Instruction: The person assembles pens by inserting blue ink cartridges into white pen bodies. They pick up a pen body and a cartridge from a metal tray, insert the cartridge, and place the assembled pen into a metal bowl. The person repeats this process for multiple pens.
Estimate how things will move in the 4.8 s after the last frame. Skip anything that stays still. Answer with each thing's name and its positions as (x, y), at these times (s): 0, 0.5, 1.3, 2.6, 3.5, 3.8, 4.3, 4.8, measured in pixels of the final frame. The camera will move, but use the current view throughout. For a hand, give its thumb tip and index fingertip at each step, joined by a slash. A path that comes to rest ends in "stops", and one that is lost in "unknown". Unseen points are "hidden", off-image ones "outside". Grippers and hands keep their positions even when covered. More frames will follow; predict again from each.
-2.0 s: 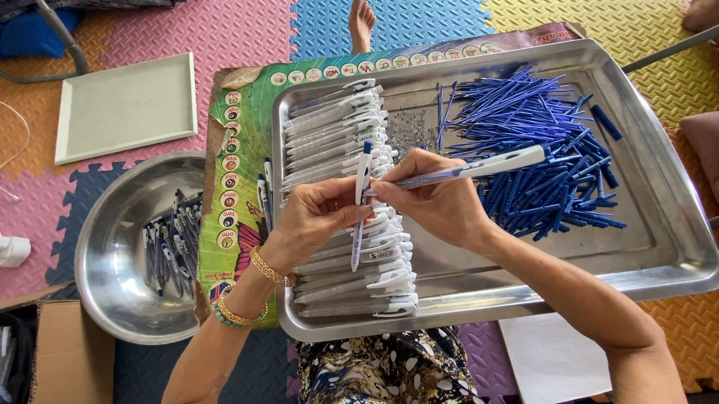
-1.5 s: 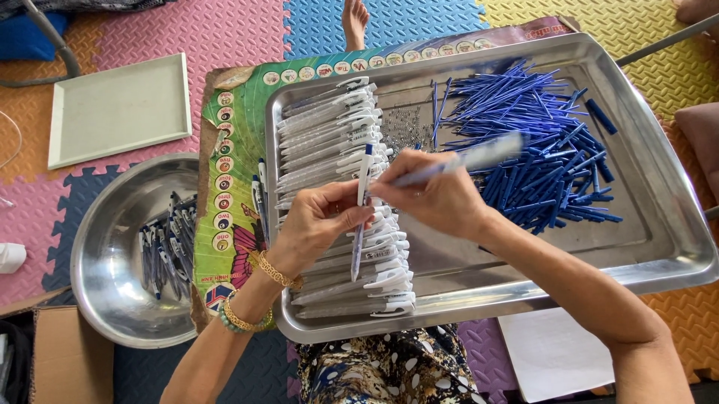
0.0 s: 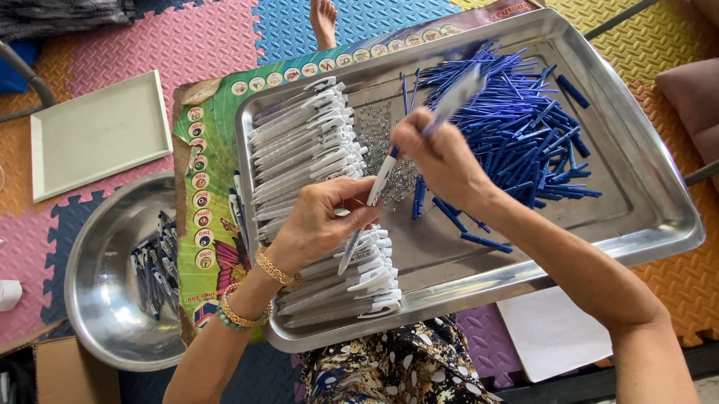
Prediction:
white and blue retractable pen: (449, 103) (521, 100) (445, 119) (559, 24) (493, 107) (424, 143) (418, 153) (420, 238)
white pen with translucent barrel: (368, 211) (363, 218) (332, 135) (316, 238) (316, 238) hidden hidden hidden
white pen with translucent barrel: (238, 215) (238, 215) (238, 215) hidden (240, 204) (320, 210) (333, 208) (334, 207)
blue ink cartridge with plunger: (394, 153) (421, 122) hidden hidden hidden hidden hidden hidden
left hand: (379, 209)/(385, 177) (378, 216)/(384, 173) (356, 149)/(359, 147) (290, 154)/(294, 136) (242, 210)/(243, 190) (318, 216)/(326, 177) (334, 214)/(339, 175) (335, 206)/(336, 170)
right hand: (399, 133)/(393, 145) (532, 104)/(526, 88) (451, 111)/(440, 109) (529, 43)/(529, 28) (419, 146)/(419, 139) (349, 187)/(351, 171) (348, 188)/(350, 176) (338, 208)/(343, 208)

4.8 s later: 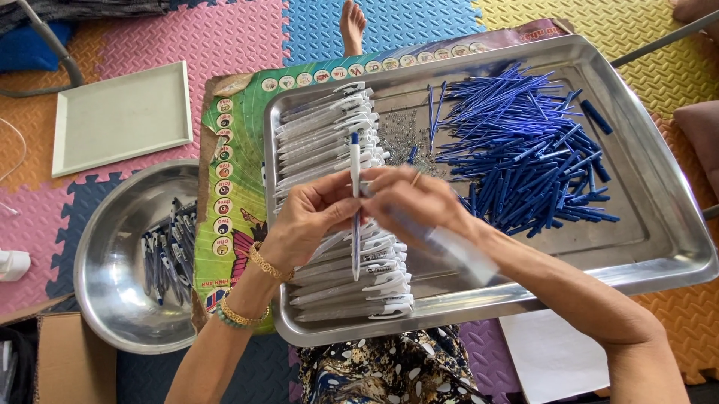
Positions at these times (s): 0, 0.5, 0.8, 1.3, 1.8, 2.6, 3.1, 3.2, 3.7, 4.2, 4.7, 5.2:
white and blue retractable pen: (444, 241) (447, 99) (612, 70) (549, 66) (468, 135) (615, 63) (588, 62) (589, 62) (590, 62) (594, 88) (458, 174) (453, 174)
white pen with translucent barrel: (355, 206) (383, 220) (359, 228) (363, 208) (344, 149) hidden hidden hidden hidden hidden hidden hidden
white pen with translucent barrel: hidden hidden hidden hidden hidden hidden hidden hidden hidden (233, 225) (344, 218) (357, 217)
left hand: (359, 204)/(362, 169) (385, 229)/(397, 195) (373, 227)/(386, 192) (377, 197)/(398, 174) (376, 151)/(377, 152) (356, 263)/(355, 231) (377, 312)/(371, 256) (370, 313)/(365, 258) (262, 199)/(262, 163) (237, 219)/(235, 209) (348, 223)/(348, 191) (369, 225)/(364, 189)
right hand: (365, 205)/(371, 205) (422, 125)/(418, 149) (563, 108)/(556, 129) (500, 100)/(487, 111) (469, 138)/(461, 128) (579, 76)/(568, 73) (562, 86)/(574, 75) (561, 88)/(569, 75) (559, 87)/(558, 77) (582, 74)/(542, 98) (375, 200)/(380, 187) (376, 200)/(383, 189)

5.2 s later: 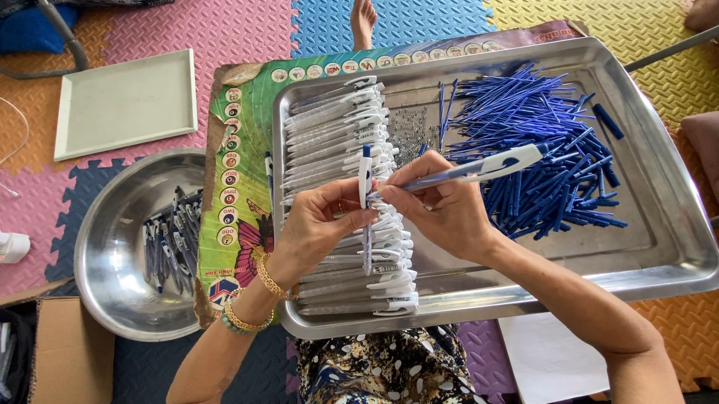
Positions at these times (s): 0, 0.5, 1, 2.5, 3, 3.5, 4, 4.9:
white and blue retractable pen: (466, 171) (463, 205) (510, 157) (490, 116) (491, 124) (528, 114) (567, 72) (599, 72)
white pen with translucent barrel: (366, 210) (367, 211) (372, 208) (378, 134) (321, 177) hidden hidden hidden
left hand: (378, 219)/(374, 182) (384, 209)/(378, 180) (384, 214)/(388, 181) (396, 138)/(407, 147) (331, 180)/(340, 167) (375, 212)/(378, 183) (423, 175)/(404, 173) (277, 189)/(257, 160)
right hand: (388, 194)/(395, 183) (382, 197)/(391, 196) (429, 165)/(420, 164) (459, 142)/(448, 144) (499, 126)/(497, 128) (501, 134)/(495, 139) (542, 97)/(536, 99) (567, 90)/(559, 83)

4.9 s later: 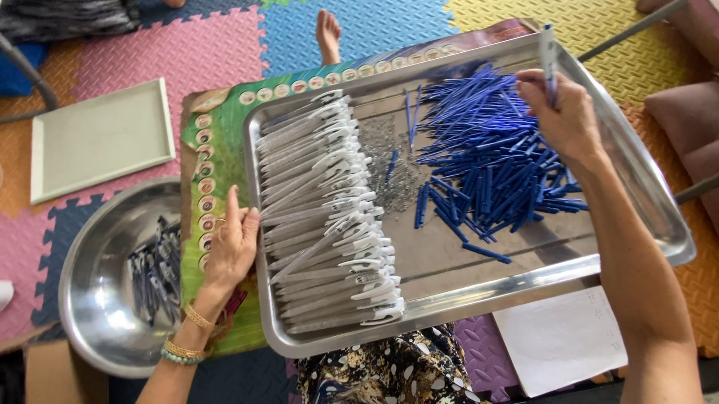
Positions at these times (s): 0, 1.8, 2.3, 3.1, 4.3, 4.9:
white and blue retractable pen: (549, 67) hidden outside outside outside (369, 13)
steel tray of pen parts: (458, 195) (358, 129) (226, 95) (175, 77) outside hidden
left hand: (255, 211)/(232, 184) (142, 183)/(158, 179) (15, 159)/(28, 160) outside (24, 196)/(42, 194) (98, 125)/(128, 146)
right hand: (522, 88)/(514, 81) (553, 54)/(555, 67) (394, 12)/(411, 35) outside/(318, 16) (292, 7)/(292, 11) (357, 38)/(355, 41)

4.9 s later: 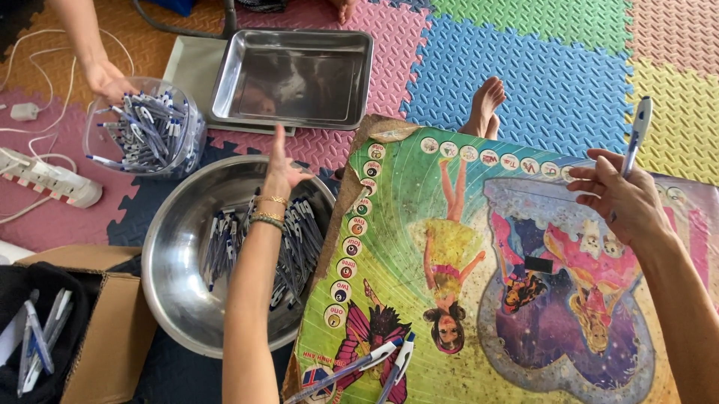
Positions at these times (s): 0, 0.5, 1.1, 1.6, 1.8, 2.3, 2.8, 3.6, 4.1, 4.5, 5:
white and blue retractable pen: (634, 140) (629, 158) (630, 167) (633, 168) (633, 167) (634, 171) (638, 172) (574, 153) (693, 253) outside outside
empty steel tray: (292, 79) (292, 79) (292, 79) (292, 79) (292, 79) (292, 79) (292, 79) (346, 129) (466, 239) (535, 303) (601, 363)
white pen with blue button: (346, 369) (346, 369) (346, 369) (346, 369) (346, 369) (346, 369) (346, 369) (346, 369) (382, 352) (326, 303) (334, 289)
white pen with blue button: (394, 373) (394, 373) (394, 373) (394, 373) (394, 373) (394, 373) (394, 373) (394, 373) (387, 385) (340, 312) (363, 302)
left hand: (276, 121)/(280, 138) (233, 331)/(238, 270) (215, 354)/(213, 314) (271, 280)/(273, 251) (296, 233)/(301, 220) (321, 193)/(319, 186) (268, 140)/(275, 168) (359, 211)/(360, 205) outside/(436, 363) (341, 357)/(343, 329) (352, 327)/(354, 306)
right hand: (599, 158)/(588, 154) (596, 170)/(582, 169) (597, 174)/(583, 173) (599, 176)/(585, 174) (597, 178)/(583, 175) (599, 182)/(585, 177) (601, 182)/(587, 179) (555, 192)/(556, 136) unknown

